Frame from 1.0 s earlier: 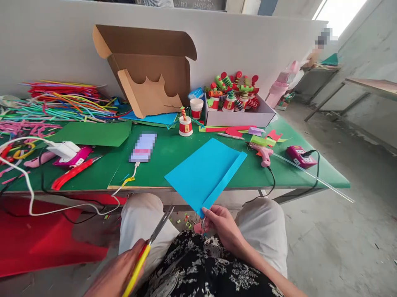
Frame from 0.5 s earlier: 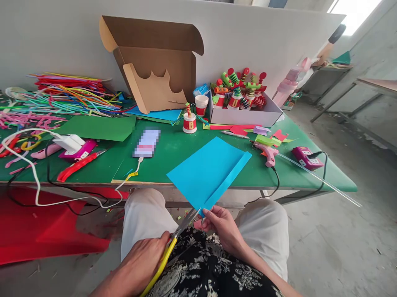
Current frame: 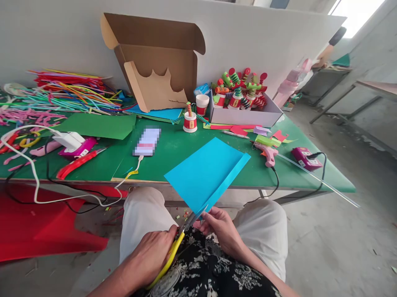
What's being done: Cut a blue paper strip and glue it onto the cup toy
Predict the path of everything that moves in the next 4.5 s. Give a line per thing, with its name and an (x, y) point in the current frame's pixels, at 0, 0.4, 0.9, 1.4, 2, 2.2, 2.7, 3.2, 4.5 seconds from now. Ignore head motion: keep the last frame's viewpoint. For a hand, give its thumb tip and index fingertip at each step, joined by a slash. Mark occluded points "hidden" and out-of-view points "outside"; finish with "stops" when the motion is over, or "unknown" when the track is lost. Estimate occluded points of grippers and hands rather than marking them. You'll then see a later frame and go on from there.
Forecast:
blue paper sheet: (207, 174) (207, 174) (207, 175) (207, 175) (206, 177) (205, 177) (207, 177) (207, 178) (204, 182)
right hand: (200, 210)/(198, 217) (201, 210)/(198, 218) (200, 210)/(198, 218) (201, 210)/(199, 219) (206, 206)/(207, 219) (206, 207)/(205, 218) (207, 206)/(207, 218) (207, 207)/(207, 219) (210, 206)/(212, 220)

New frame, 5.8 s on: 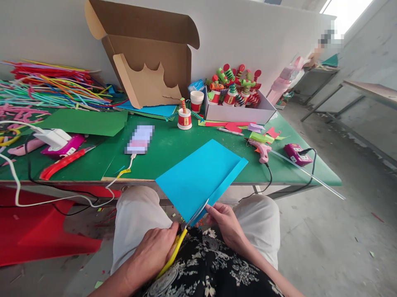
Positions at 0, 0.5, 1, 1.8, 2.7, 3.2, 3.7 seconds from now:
blue paper sheet: (200, 179) (198, 179) (196, 181) (197, 182) (189, 185) stops
right hand: (205, 202)/(206, 217) (210, 197)/(213, 209) (206, 200)/(210, 215) stops

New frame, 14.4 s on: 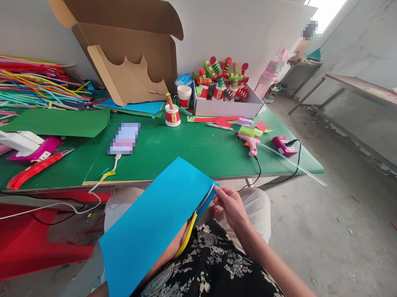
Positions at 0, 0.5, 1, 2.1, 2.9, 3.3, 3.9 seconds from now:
scissors with yellow and red handles: hidden hidden (197, 212) (140, 219) (70, 168) (65, 168) (65, 168)
blue paper sheet: (155, 221) (152, 223) (156, 220) (188, 105) (199, 146) (192, 149) (191, 152)
narrow blue paper strip: hidden hidden hidden (214, 165) (226, 194) (218, 190) (236, 151)
right hand: (214, 185)/(215, 196) (212, 189)/(211, 200) (212, 188)/(213, 199) (248, 114)/(244, 117) (229, 157)/(231, 165) (225, 159)/(227, 167) (268, 109)/(271, 118)

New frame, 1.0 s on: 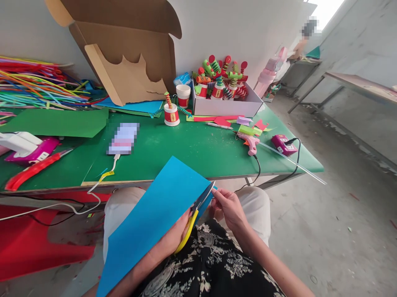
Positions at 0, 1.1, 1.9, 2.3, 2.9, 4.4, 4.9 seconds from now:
scissors with yellow and red handles: (196, 211) (140, 218) (67, 169) (64, 168) stops
blue paper sheet: (155, 219) (186, 104) (198, 145) (191, 148) (190, 151) (190, 161) (189, 161)
narrow blue paper strip: hidden (213, 164) (226, 193) (217, 189) (234, 150) (233, 121) (233, 121)
left hand: (191, 217)/(195, 207) (124, 224)/(120, 223) (57, 171)/(58, 174) (174, 173)/(178, 151) (168, 161)/(182, 154) (150, 170)/(154, 174) (154, 156)/(150, 167)
right hand: (212, 187)/(212, 198) (246, 112)/(243, 116) (228, 156)/(230, 164) (224, 158)/(226, 166) (267, 107)/(270, 116) (224, 165)/(222, 167) (223, 151)/(231, 162)

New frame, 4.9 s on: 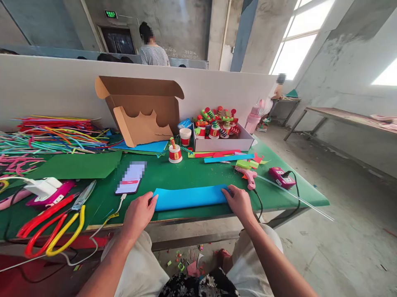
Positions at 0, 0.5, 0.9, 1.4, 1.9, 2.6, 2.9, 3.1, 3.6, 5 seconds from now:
left hand: (156, 195)/(152, 207) (154, 197)/(153, 204) (154, 196)/(153, 203) (154, 197)/(154, 201) (153, 198)/(152, 205) (153, 197)/(153, 204) (154, 197)/(153, 203) (154, 195)/(162, 183) (163, 201)/(187, 203) (224, 224)/(213, 199)
right hand: (221, 187)/(230, 198) (223, 188)/(228, 198) (223, 183)/(230, 195) (222, 183)/(227, 193) (224, 189)/(227, 194) (224, 188)/(227, 193) (224, 189)/(226, 193) (224, 189)/(225, 188) (224, 188)/(223, 189) (210, 219)/(206, 200)

